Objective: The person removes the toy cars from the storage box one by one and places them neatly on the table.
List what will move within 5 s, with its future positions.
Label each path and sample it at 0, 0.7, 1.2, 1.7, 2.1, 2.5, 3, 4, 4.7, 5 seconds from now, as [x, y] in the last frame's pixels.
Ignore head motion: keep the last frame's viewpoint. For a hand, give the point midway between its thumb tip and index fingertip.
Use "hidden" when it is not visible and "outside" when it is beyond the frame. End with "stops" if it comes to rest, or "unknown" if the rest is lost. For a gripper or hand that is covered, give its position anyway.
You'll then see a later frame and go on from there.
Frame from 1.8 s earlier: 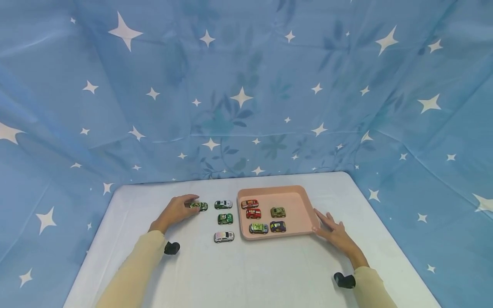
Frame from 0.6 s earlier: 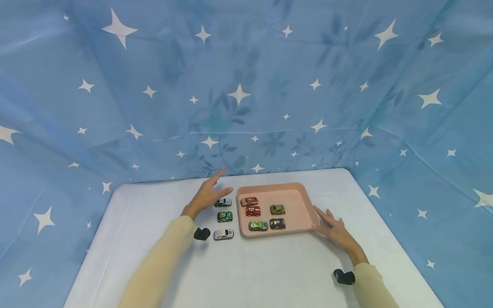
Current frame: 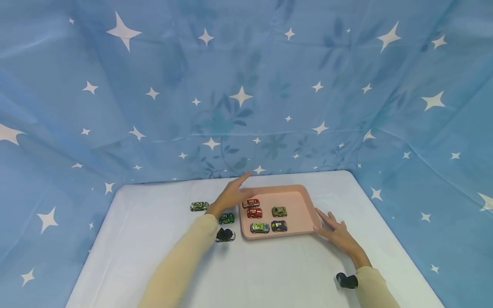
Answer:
olive green toy car: [279, 211] [279, 211] [279, 211] [280, 211] [279, 210] [279, 210] [274, 204] [239, 196] [211, 204] [204, 209]
left hand: [257, 181] [280, 185] [289, 197] [289, 208] [287, 214] [286, 212] [281, 206] [246, 196] [218, 205] [210, 210]

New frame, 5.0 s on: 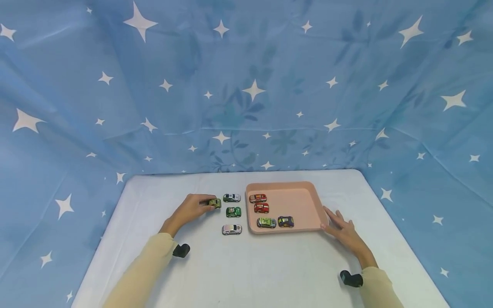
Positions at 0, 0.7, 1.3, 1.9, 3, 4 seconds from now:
olive green toy car: [213, 203] [207, 211] stops
left hand: [218, 204] [213, 212] [213, 212] [210, 207] [249, 193] [293, 205]

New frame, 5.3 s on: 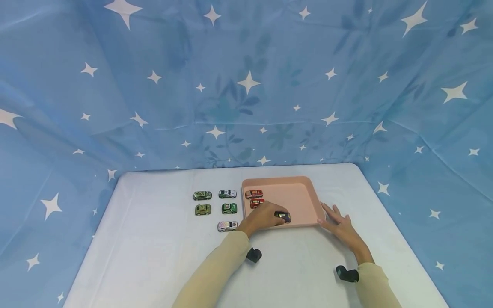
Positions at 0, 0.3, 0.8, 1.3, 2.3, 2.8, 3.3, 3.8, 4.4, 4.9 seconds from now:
dark blue and yellow toy car: [283, 217] [283, 215] [274, 209] [257, 204] [217, 209] [199, 220] [200, 227] stops
left hand: [291, 220] [292, 217] [283, 211] [262, 203] [222, 208] [206, 219] [205, 227] [208, 228] [201, 218] [212, 191]

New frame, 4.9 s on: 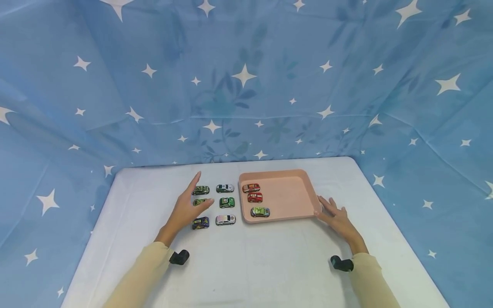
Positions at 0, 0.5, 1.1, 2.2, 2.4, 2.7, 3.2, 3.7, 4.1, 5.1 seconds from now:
long red and white toy car: [251, 188] [251, 188] [251, 188] [253, 188] [254, 187] [254, 187] [256, 183] [244, 178] [226, 178] [179, 188]
left hand: [210, 186] [242, 178] [259, 178] [257, 190] [259, 190] [260, 188] [262, 183] [250, 178] [229, 178] [182, 189]

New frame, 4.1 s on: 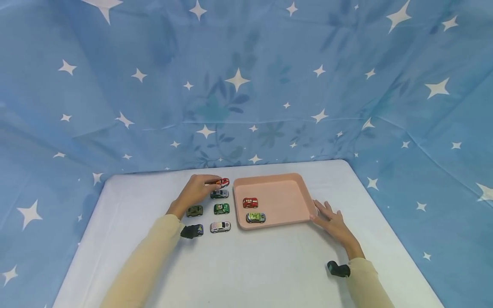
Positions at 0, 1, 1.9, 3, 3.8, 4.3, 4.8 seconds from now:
long red and white toy car: [220, 183] [172, 194] [170, 199] hidden [169, 200] stops
left hand: [224, 183] [175, 195] [174, 199] [193, 178] [222, 178] [242, 184] [255, 193]

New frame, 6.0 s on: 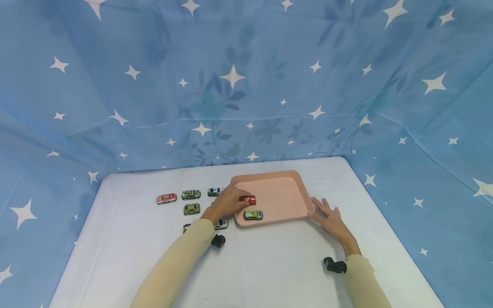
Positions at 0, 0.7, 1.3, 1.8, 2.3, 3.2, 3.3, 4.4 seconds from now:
short red toy car: [248, 200] [247, 194] [230, 190] [209, 191] [185, 198] [164, 215] stops
left hand: [255, 202] [253, 195] [236, 191] [214, 192] [190, 199] [168, 216] [168, 216] [164, 196]

